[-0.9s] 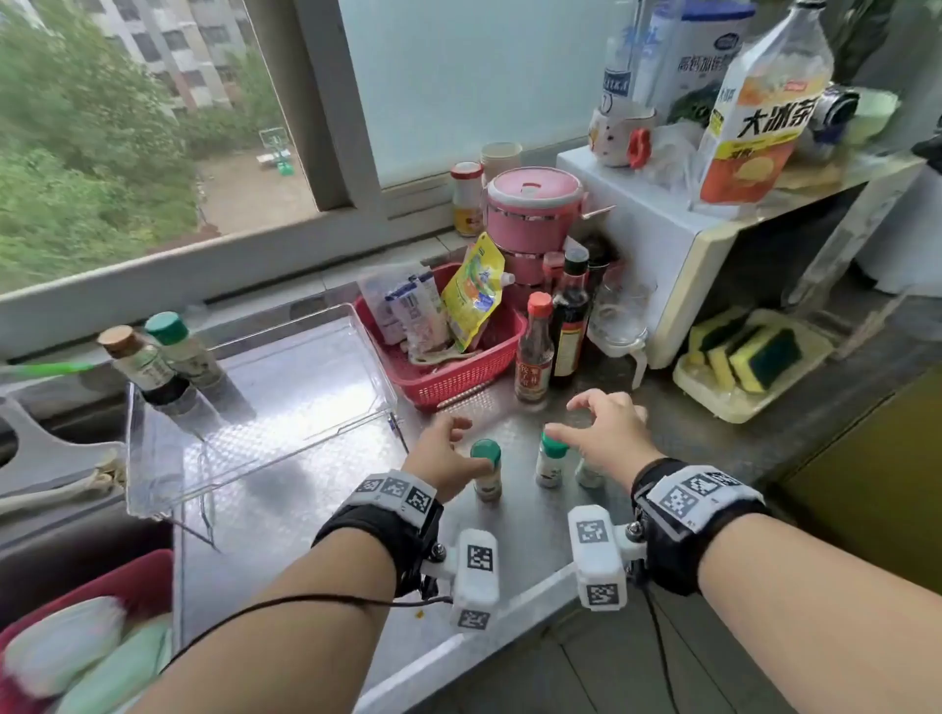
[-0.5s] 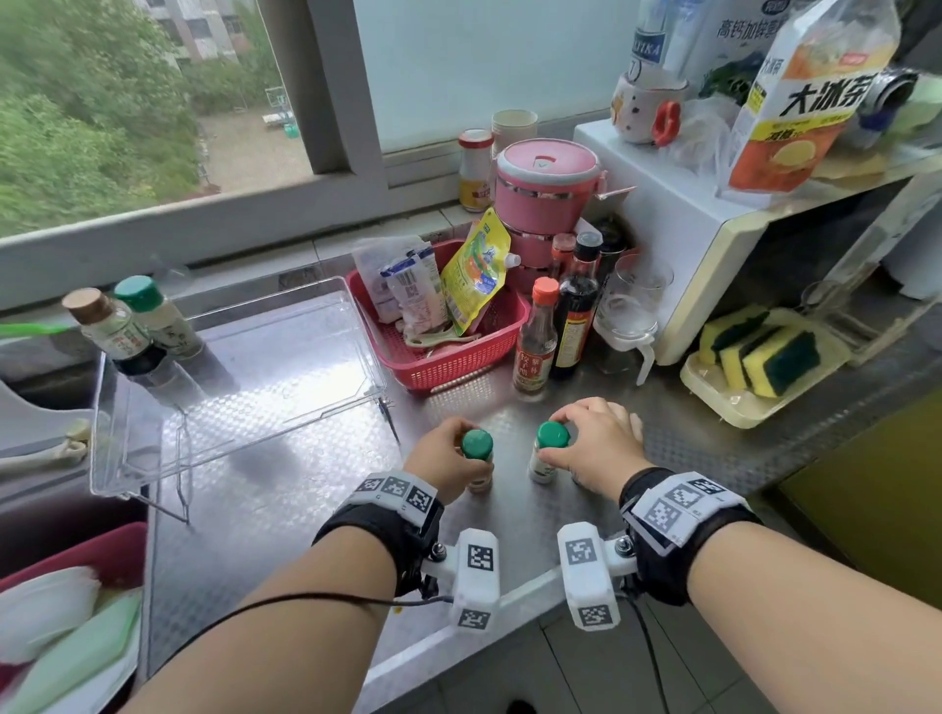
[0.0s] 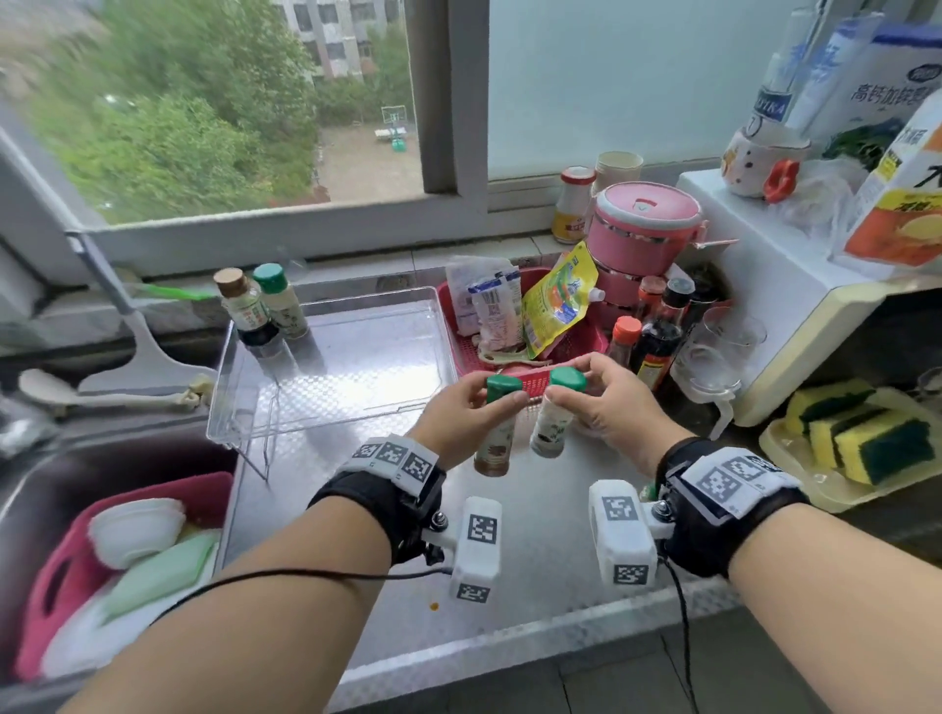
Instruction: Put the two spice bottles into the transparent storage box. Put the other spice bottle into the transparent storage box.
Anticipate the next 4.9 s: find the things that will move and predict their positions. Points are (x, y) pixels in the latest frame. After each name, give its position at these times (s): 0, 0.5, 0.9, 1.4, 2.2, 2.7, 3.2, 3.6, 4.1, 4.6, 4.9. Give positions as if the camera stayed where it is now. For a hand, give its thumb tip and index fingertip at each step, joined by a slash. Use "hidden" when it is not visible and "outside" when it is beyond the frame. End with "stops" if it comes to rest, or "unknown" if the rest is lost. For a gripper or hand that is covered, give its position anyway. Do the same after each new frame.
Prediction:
green-capped spice bottle with brown powder: (497, 425) (301, 343) (230, 317) (234, 322) (295, 309) (354, 300) (347, 298) stops
green-capped spice bottle with pale powder: (556, 412) (376, 340) (312, 300) (303, 299) (311, 295) stops
green-capped spice bottle with white label: (638, 511) (638, 511) (638, 511) (638, 511) (638, 511) (638, 511) (638, 511) (638, 511) (638, 511) (636, 504) (573, 448)
left hand: (526, 395)/(519, 385) (320, 306)/(313, 303) (246, 293)/(241, 278) (240, 306)/(238, 290) (300, 295)/(296, 276) (298, 317)/(304, 314) (299, 323)/(305, 320) (364, 323)/(372, 323) (570, 437)/(577, 435) (613, 495)/(607, 475) (563, 486)/(569, 460)
right hand: (545, 391)/(555, 378) (359, 326)/(377, 305) (291, 286)/(312, 270) (280, 289)/(299, 274) (297, 337)/(301, 310) (344, 320)/(353, 298) (334, 315)/(348, 295) (395, 322)/(403, 315) (596, 433)/(609, 423) (639, 487)/(646, 473) (586, 415)/(584, 426)

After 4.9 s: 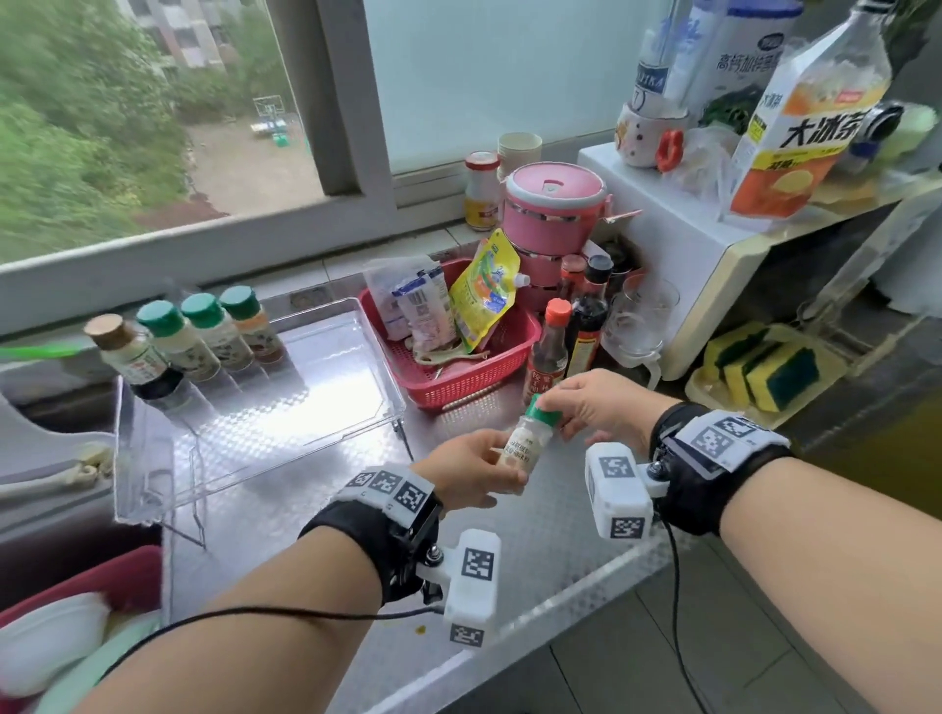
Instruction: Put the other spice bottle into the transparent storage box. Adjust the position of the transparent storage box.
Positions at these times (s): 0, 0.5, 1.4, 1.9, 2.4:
green-capped spice bottle with white label: (528, 437) (338, 353) (286, 313) stops
transparent storage box: (262, 405) (262, 405) (279, 408) (279, 407) (282, 397)
left hand: (528, 480)/(527, 452) (343, 391)/(330, 369) (124, 434)/(124, 414) (130, 445)/(136, 431) (140, 437)/(131, 440)
right hand: (536, 404)/(535, 415) (334, 389)/(342, 364) (294, 332)/(291, 308) (325, 339)/(343, 305) (322, 359)/(359, 327)

